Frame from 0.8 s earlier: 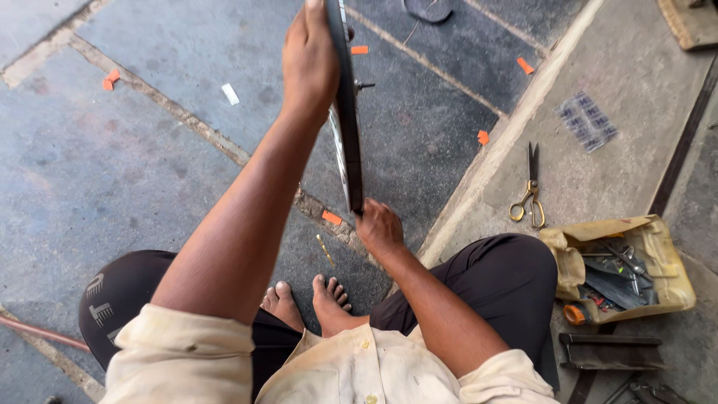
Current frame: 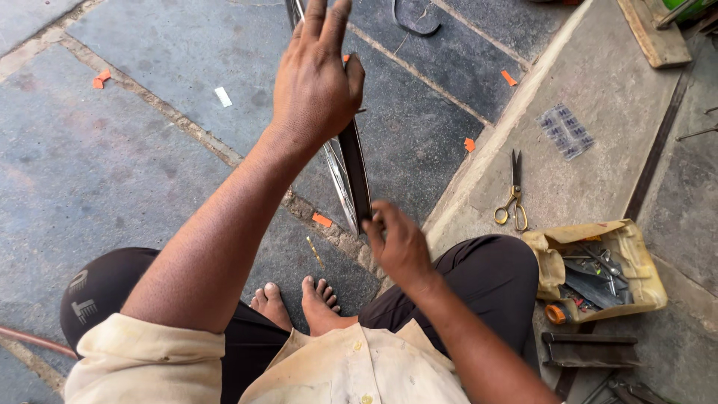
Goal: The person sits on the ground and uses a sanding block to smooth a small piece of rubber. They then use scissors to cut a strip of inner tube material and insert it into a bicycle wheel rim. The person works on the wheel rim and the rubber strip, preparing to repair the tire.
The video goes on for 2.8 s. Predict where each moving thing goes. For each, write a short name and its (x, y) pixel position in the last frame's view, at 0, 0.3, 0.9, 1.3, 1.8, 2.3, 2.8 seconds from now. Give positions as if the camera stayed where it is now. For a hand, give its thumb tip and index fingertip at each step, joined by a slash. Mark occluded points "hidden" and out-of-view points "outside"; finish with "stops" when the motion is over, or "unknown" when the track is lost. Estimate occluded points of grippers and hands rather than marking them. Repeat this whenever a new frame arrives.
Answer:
left hand: (351, 54)/outside (354, 35)/(323, 4) (350, 106)/(358, 89) (352, 99)/(355, 86) (343, 102)/(349, 93) (355, 79)/(337, 69) unknown
right hand: (364, 221)/(371, 210) (361, 222)/(367, 216) (359, 144)/(366, 152) (374, 178)/(375, 175) (355, 136)/(365, 141) (372, 240)/(375, 229) (352, 264)/(353, 253)

